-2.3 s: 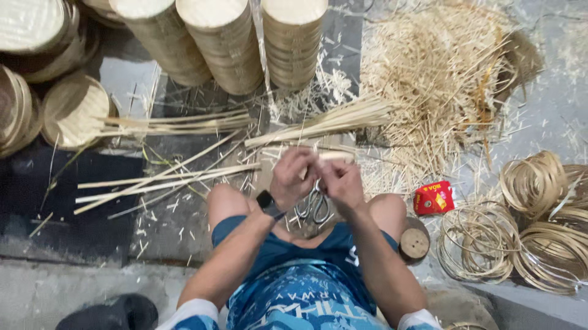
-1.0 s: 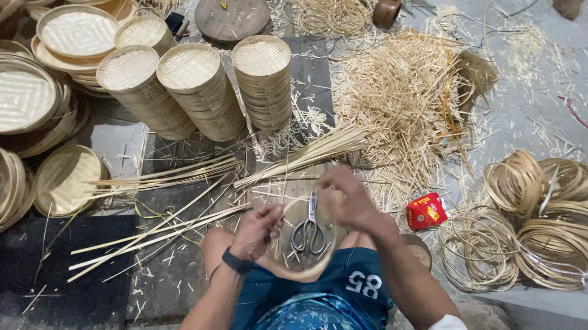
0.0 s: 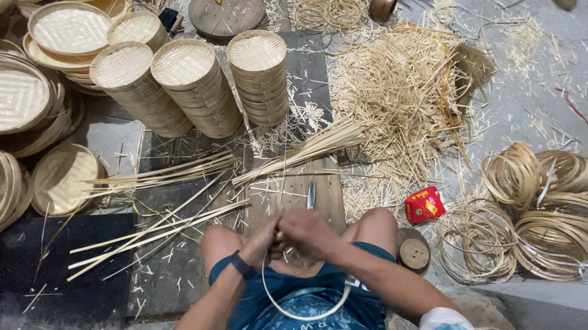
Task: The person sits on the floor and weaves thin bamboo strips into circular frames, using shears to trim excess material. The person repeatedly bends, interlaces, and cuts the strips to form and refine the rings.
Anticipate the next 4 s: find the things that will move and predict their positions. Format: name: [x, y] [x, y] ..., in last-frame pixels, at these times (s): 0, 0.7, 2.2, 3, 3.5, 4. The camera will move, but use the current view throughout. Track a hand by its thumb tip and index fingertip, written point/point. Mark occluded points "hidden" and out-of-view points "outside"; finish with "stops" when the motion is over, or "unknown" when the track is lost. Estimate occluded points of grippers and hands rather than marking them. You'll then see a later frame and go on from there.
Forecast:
bamboo ring: [306, 280] [299, 230] hidden hidden hidden hidden
thin flexible bamboo strip: [175, 237] [175, 237] [175, 237] [231, 193] [309, 189] [303, 208]
left hand: [279, 209]/[273, 239] [263, 192]/[264, 210] [211, 224]/[208, 221] [224, 210]/[223, 204] [236, 227]/[240, 222] [171, 218]/[177, 219]
right hand: [284, 238]/[284, 228] [326, 187]/[329, 206] [335, 134]/[326, 130] [327, 200]/[325, 206] [370, 171]/[370, 175] [396, 163]/[376, 157]

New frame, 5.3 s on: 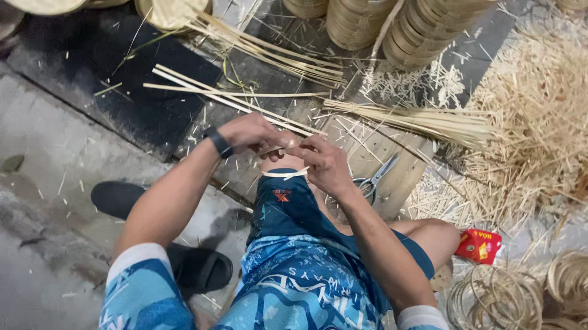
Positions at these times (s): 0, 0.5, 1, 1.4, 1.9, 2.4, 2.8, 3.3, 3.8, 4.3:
thin flexible bamboo strip: [285, 163] [287, 166] [301, 157] [333, 116] [355, 140] [342, 136] [393, 169] [356, 137] [414, 181] [374, 132]
left hand: [285, 141]/[282, 147] [289, 154]/[287, 156] [295, 151]/[295, 158] [314, 141]/[319, 141] [320, 152]/[321, 160] [339, 162]/[331, 164] [355, 173]/[357, 183] [342, 166]/[349, 165] [371, 187]/[375, 194] [351, 171]/[359, 170]
right hand: [310, 163]/[289, 149] [299, 160]/[302, 148] [303, 164]/[323, 141] [339, 149]/[340, 148] [342, 148]/[345, 149] [353, 154]/[357, 148] [367, 162]/[368, 152] [366, 167]/[369, 158] [371, 158]/[378, 145] [368, 171]/[369, 163]

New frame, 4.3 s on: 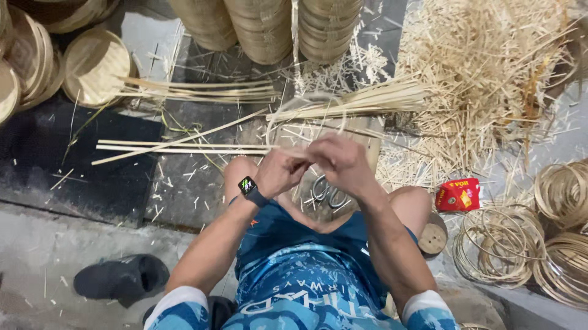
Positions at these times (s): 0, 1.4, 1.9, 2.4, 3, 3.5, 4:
thin flexible bamboo strip: [306, 122] [347, 145] [267, 155] [288, 179] [278, 138] [257, 158] [214, 126]
left hand: [307, 164]/[314, 160] [315, 155]/[313, 141] [293, 138]/[297, 136] [309, 159]/[313, 149] [253, 127]/[249, 125] [239, 164]/[238, 154] [241, 154]/[240, 148]
right hand: [315, 159]/[311, 153] [307, 141]/[304, 135] [317, 155]/[315, 156] [316, 140]/[317, 137] [316, 130]/[311, 128] [252, 181]/[256, 188] [266, 198]/[274, 203]

